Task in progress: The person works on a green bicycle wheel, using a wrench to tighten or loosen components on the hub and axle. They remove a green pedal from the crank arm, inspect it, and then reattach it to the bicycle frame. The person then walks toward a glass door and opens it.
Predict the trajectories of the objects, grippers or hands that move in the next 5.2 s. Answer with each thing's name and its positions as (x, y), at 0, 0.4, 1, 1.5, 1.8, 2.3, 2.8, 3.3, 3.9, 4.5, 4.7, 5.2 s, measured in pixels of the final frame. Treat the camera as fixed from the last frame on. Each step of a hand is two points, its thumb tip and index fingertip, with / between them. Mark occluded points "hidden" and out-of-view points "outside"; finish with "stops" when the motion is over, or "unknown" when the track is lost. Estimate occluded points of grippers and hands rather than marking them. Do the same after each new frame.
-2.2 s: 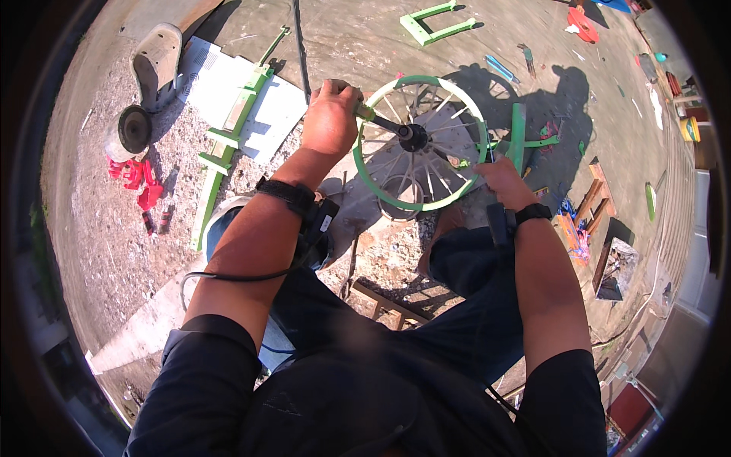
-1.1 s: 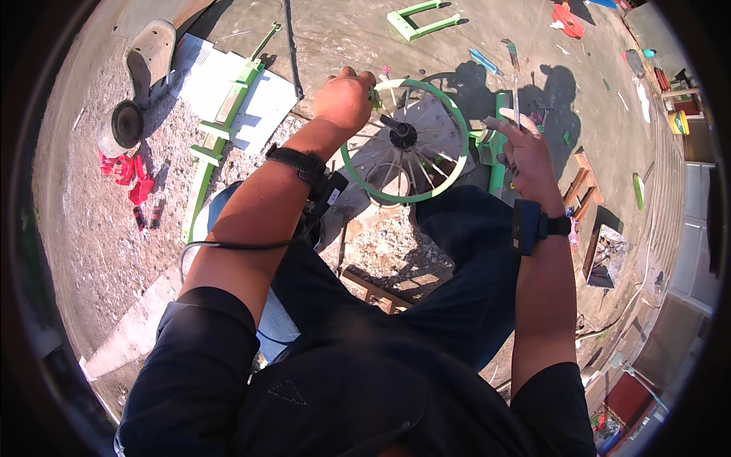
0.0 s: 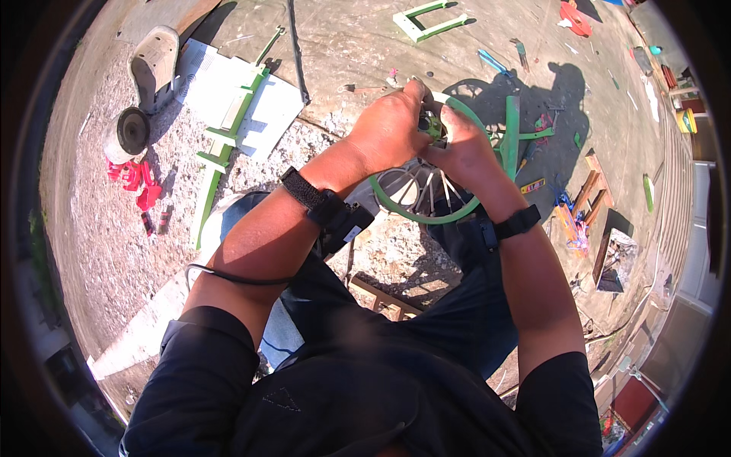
green spoked bicycle wheel: (428, 158) (434, 159) (436, 162) (438, 163) (439, 163) (442, 161) (448, 148) (447, 149) (452, 150) (455, 153) stops
translucent green pedal: (429, 123) (438, 125) (438, 146) (440, 151) (441, 150) (452, 140) (470, 106) (469, 106) (478, 109) (476, 118) (474, 120) (472, 128)
silver open-end wrench: (424, 94) (441, 99) (436, 107) (438, 114) (440, 116) (356, 76) (418, 174) (446, 170) (431, 145) (425, 134) stops
left hand: (425, 138)/(417, 101) (441, 139)/(431, 111) (432, 132)/(437, 122) (387, 97)/(382, 92) (428, 114)/(428, 118) (332, 57)/(346, 61) (428, 179)/(427, 178) (453, 181)/(453, 180) (427, 160)/(420, 141) (425, 143)/(422, 132) (427, 143)/(427, 131) (422, 136)/(426, 123)
right hand: (420, 146)/(427, 104) (433, 144)/(446, 112) (443, 160)/(445, 134) (448, 165)/(450, 141) (449, 163)/(450, 145) (453, 155)/(458, 130) (470, 116)/(488, 96) (475, 114)/(484, 98) (480, 117)/(490, 99) (478, 127)/(491, 107) (475, 129)/(487, 110) (475, 139)/(483, 115)

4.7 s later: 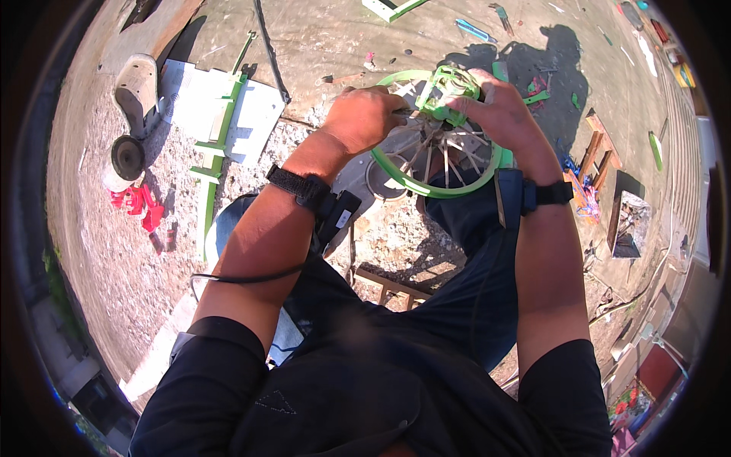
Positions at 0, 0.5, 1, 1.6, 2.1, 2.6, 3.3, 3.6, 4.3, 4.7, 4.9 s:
green spoked bicycle wheel: (435, 130) (437, 131) (447, 125) (439, 117) (420, 138) (412, 144) (405, 153) (399, 161) (397, 158) (395, 155) (397, 149)
translucent green pedal: (449, 91) (448, 101) (467, 83) (451, 64) (368, 139) (362, 168) (349, 200) (340, 212) (333, 203) (329, 199) (328, 180)
silver open-end wrench: (401, 113) (400, 113) (417, 107) (419, 102) (390, 179) (363, 195) (341, 167) (346, 162) (397, 165) (387, 192) (384, 192)
left hand: (404, 123)/(402, 110) (397, 117)/(400, 103) (417, 114)/(416, 103) (424, 110)/(414, 102) (403, 195)/(395, 178) (368, 192)/(374, 178) (336, 167)/(335, 154) (330, 143)/(338, 127) (410, 172)/(411, 153) (413, 253)/(428, 236) (408, 258)/(422, 241)
right hand: (449, 101)/(463, 79) (451, 112)/(459, 84) (475, 99)/(482, 80) (468, 144)/(462, 147) (464, 132)/(466, 128) (456, 131)/(454, 117) (437, 134)/(438, 118) (419, 139)/(424, 123) (412, 128)/(422, 118) (420, 128)/(419, 116) (424, 122)/(425, 112)

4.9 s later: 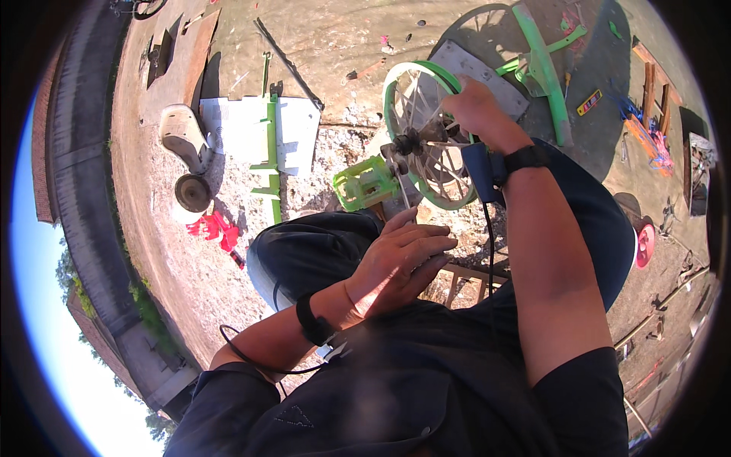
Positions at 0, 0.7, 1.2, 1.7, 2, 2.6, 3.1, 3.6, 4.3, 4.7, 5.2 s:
green spoked bicycle wheel: (428, 136) (440, 120) (439, 127) (436, 128) (436, 128) (440, 116) (433, 110) (432, 111) (437, 103) (419, 87) (410, 81)
translucent green pedal: (364, 185) (371, 143) (369, 172) (365, 173) (368, 175) (364, 135) (349, 121) (348, 120) (379, 112) (374, 81) (342, 63)
silver open-end wrench: (404, 197) (399, 191) (368, 145) (372, 113) (378, 113) (378, 164) (400, 170) (386, 149) (383, 135) (382, 130) (381, 121)
left hand: (442, 263)/(453, 244) (399, 229)/(398, 217) (356, 146)/(363, 139) (352, 80)/(358, 70) (365, 69)/(370, 64) (367, 162)/(376, 165) (415, 189)/(392, 158) (409, 167)/(389, 152) (352, 146)/(361, 135) (371, 148)/(387, 138) (382, 143)/(385, 142)
right hand: (447, 100)/(449, 88) (473, 87)/(470, 80) (462, 93)/(462, 93) (457, 89)/(460, 83) (453, 90)/(459, 87) (469, 78)/(469, 78) (463, 81)/(464, 80) (457, 81)/(462, 72) (472, 70)/(468, 61) (451, 52)/(448, 45) (444, 60)/(444, 53)

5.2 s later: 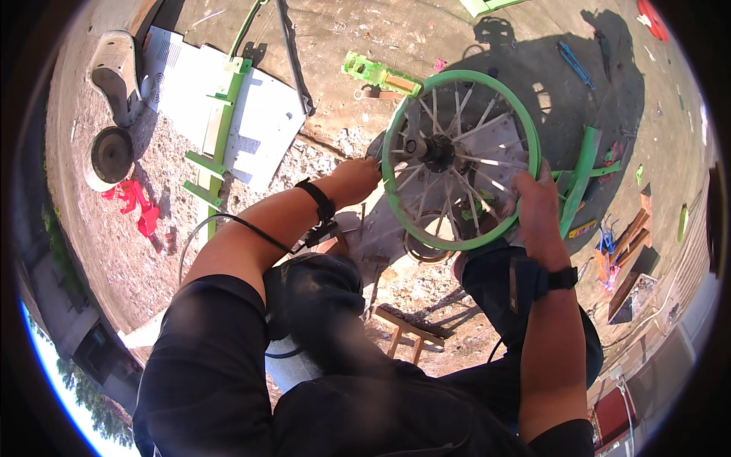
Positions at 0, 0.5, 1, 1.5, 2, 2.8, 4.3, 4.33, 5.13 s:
green spoked bicycle wheel: (459, 159) (467, 162) (479, 175) (499, 190) (591, 265) (560, 299) (591, 253) (591, 253) (559, 285)
translucent green pedal: (379, 75) (399, 69) (429, 83) (388, 120) (461, 166) (394, 264) (564, 74) (564, 74) (403, 252)
silver open-end wrench: (378, 153) (379, 152) (361, 150) (307, 153) (398, 234) hidden (450, 247) (448, 246) (279, 130)
left hand: (370, 184)/(373, 181) (358, 185)/(362, 181) (352, 153)/(352, 146) (323, 145)/(325, 141) (411, 242)/(426, 211) (460, 294)/(504, 268) (470, 259)/(462, 238) (469, 259)/(461, 237) (164, 128)/(130, 63)
right hand: (518, 173)/(517, 154) (531, 172)/(528, 155) (545, 194)/(542, 173) (565, 211)/(566, 189) (642, 304)/(651, 276) (623, 328)/(634, 291) (639, 293)/(650, 268) (639, 293)/(649, 269) (622, 313)/(630, 273)

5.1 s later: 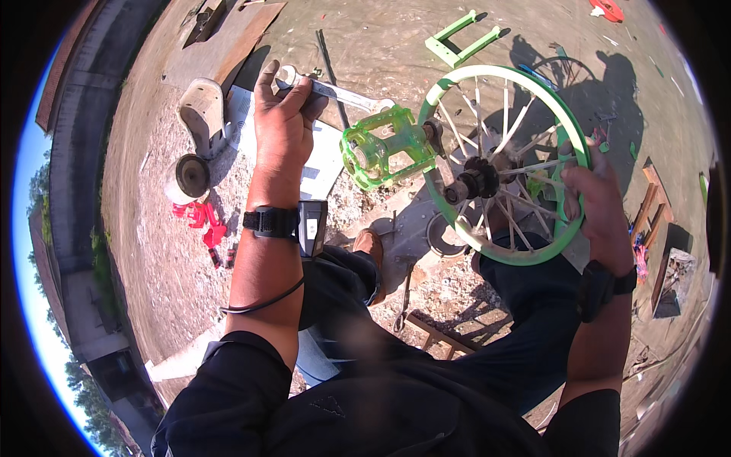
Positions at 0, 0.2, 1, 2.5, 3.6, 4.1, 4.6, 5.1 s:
green spoked bicycle wheel: (500, 167) (495, 165) (494, 155) (488, 159) (484, 178) (479, 154) (477, 155) (471, 155)
translucent green pedal: (386, 147) (379, 145) (388, 94) (402, 105) (404, 145) (395, 122) (386, 142) (377, 150)
silver open-end wrench: (335, 93) (346, 100) hidden (405, 146) (414, 180) (394, 156) (340, 132) (351, 115)
left hand: (303, 82)/(290, 67) (323, 93)/(309, 78) (352, 111)/(361, 96) (399, 171)/(396, 182) (414, 202)/(411, 210) (387, 179)/(377, 184) (354, 133)/(361, 145) (370, 146)/(361, 149)
right hand: (569, 168)/(562, 144) (567, 169)/(560, 143) (568, 161)/(562, 140) (535, 167)/(537, 163) (515, 187)/(517, 183) (514, 165)/(516, 163) (509, 169)/(513, 163) (505, 174)/(507, 168)

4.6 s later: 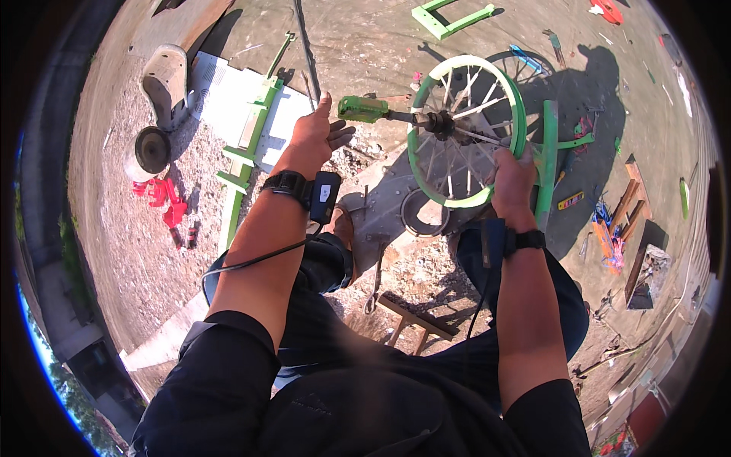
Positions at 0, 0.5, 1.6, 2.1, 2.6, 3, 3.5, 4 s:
green spoked bicycle wheel: (464, 130) (458, 130) (486, 130) (457, 161) (460, 168) stops
translucent green pedal: (363, 110) (352, 119) (407, 138) (378, 134) (385, 130) (390, 131) (393, 126) (395, 124)
silver open-end wrench: (312, 98) (326, 79) (387, 85) (344, 97) (357, 85) (362, 83) (362, 86) (355, 136)
left hand: (327, 99)/(334, 113) (345, 114)/(333, 118) (397, 128)/(387, 130) (368, 127)/(361, 130) (376, 121)/(368, 124) (379, 120)/(372, 123) (378, 111)/(375, 118) (358, 161)/(359, 171)
right hand: (498, 149)/(502, 143) (494, 154)/(496, 148) (510, 149)/(513, 144) (470, 166)/(489, 157) (468, 172)/(490, 168) (461, 185)/(479, 182) (463, 183)/(474, 181) (475, 168)/(500, 164)

